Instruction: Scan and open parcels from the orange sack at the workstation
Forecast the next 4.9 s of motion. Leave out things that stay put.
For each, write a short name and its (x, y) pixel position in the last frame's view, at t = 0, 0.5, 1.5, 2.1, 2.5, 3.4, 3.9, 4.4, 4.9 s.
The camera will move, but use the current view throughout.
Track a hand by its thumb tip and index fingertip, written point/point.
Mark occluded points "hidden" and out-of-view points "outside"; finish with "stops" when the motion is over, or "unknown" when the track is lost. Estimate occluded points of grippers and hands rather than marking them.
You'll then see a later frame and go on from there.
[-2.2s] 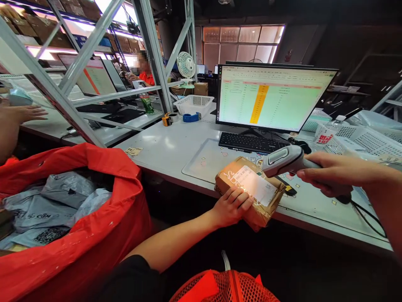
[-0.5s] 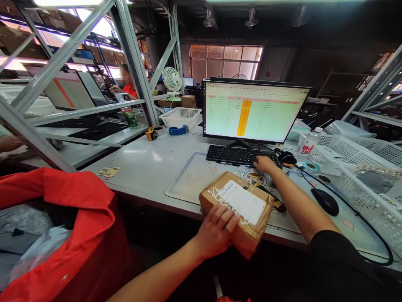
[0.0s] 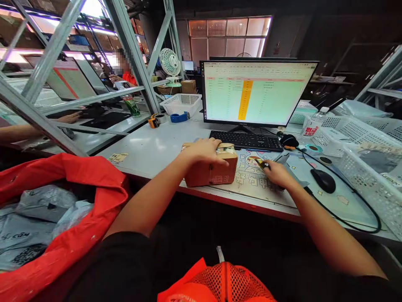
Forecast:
small taped cardboard parcel: (211, 166) (210, 168) (197, 166) (201, 169) (202, 169) (205, 172) (204, 170) (204, 175) (197, 171)
black and yellow utility knife: (264, 166) (257, 170) (279, 201) (242, 187) (231, 208) (185, 148) (257, 165) (264, 180) (264, 180)
left hand: (228, 166)/(222, 146) (233, 169)/(222, 146) (206, 143)/(204, 137) (187, 144)/(190, 139) (186, 145)/(188, 140) (177, 152)/(183, 156) (189, 152)/(189, 154) (211, 162)/(202, 156) (201, 189)/(195, 177)
right hand: (265, 169)/(261, 164) (239, 153)/(241, 160) (260, 179)/(260, 178) (228, 167)/(226, 163) (216, 187)/(216, 176) (194, 154)/(190, 151) (256, 171)/(248, 163) (215, 147)/(211, 144) (203, 153)/(203, 151)

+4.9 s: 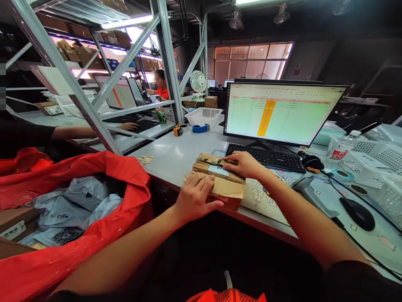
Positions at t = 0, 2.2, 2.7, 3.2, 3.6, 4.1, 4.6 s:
grey barcode scanner: (311, 192) (311, 192) (308, 190) (316, 183) (308, 186) (310, 196) (310, 196)
pink and white product box: hidden (246, 167) (243, 180) (243, 188) (239, 185) (231, 179) (228, 179)
black computer mouse: (357, 214) (357, 214) (357, 214) (357, 214) (357, 214) (351, 205) (352, 206)
left hand: (222, 199)/(216, 187) (242, 172)/(247, 174) (229, 191)/(232, 179) (227, 193)/(237, 188) (224, 185)/(228, 169) (225, 182)/(217, 172) (223, 182)/(214, 172)
right hand: (224, 164)/(224, 162) outside (300, 193)/(311, 191) (305, 186)/(316, 188) (302, 193)/(309, 192) (343, 204)/(349, 196) (349, 207)/(351, 199)

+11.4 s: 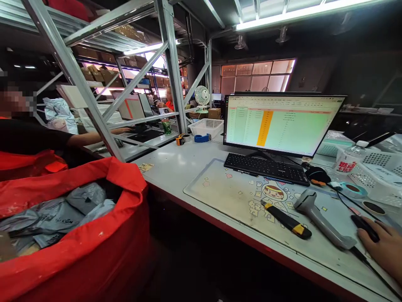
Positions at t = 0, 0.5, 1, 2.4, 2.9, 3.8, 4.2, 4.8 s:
grey barcode scanner: (319, 216) (319, 216) (319, 211) (319, 215) (312, 206) (313, 198) (317, 209) (315, 208)
black computer mouse: (365, 227) (364, 226) hidden (363, 223) (373, 232) stops
cardboard box printed 'beauty': hidden hidden (195, 170) (228, 192) (231, 187) (231, 183) (231, 183) (228, 182)
right hand: (358, 225)/(362, 217) (357, 225)/(363, 216) (332, 217)/(338, 206) (357, 219)/(361, 211) (312, 217)/(324, 217) (308, 206)/(320, 206) (310, 188)/(317, 184) (280, 176)/(284, 175)

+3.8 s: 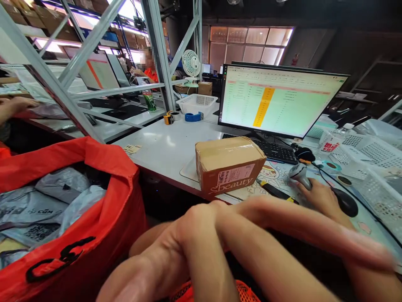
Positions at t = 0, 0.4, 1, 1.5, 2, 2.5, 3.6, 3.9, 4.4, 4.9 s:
grey barcode scanner: (301, 175) (304, 184) (306, 184) stops
black and yellow utility knife: (275, 191) (275, 191) (275, 191) (270, 182) (275, 178) (281, 195) (269, 191) (261, 188) (272, 202) (200, 141)
cardboard box printed 'beauty': (230, 165) (230, 165) (226, 164) (222, 167) (224, 168) (226, 164) (219, 163) (220, 164) (224, 163) (227, 170)
right hand: (296, 182)/(304, 182) (299, 167)/(305, 164) (272, 157)/(275, 155) (269, 186)/(265, 180) (261, 158)/(260, 166) (269, 169)/(266, 176) (254, 169)/(253, 162) (251, 166)/(250, 160) (261, 183)/(263, 172) (208, 144)/(202, 141)

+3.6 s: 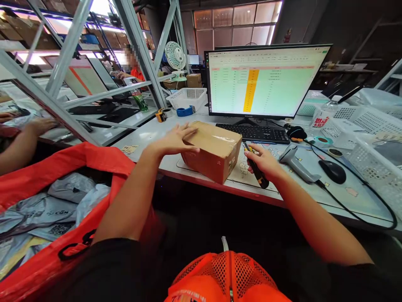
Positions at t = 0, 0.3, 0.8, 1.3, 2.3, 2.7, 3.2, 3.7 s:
black and yellow utility knife: (256, 169) (247, 167) (255, 177) (184, 130) (263, 157) (275, 174) hidden hidden
cardboard box printed 'beauty': (212, 152) (214, 152) (216, 151) (221, 158) (219, 151) (216, 152) (214, 151) (213, 152)
left hand: (205, 154)/(202, 130) (205, 154)/(197, 134) (211, 155)/(200, 136) (211, 155)/(200, 142) (207, 140)/(202, 140) (212, 131)/(212, 129) (209, 116)/(203, 123) (204, 112)/(205, 112)
right hand: (242, 152)/(243, 146) (238, 149)/(239, 145) (248, 163)/(251, 154) (197, 133)/(192, 131) (261, 155)/(258, 150) (218, 156)/(219, 152) (221, 146)/(219, 136) (230, 160)/(223, 159)

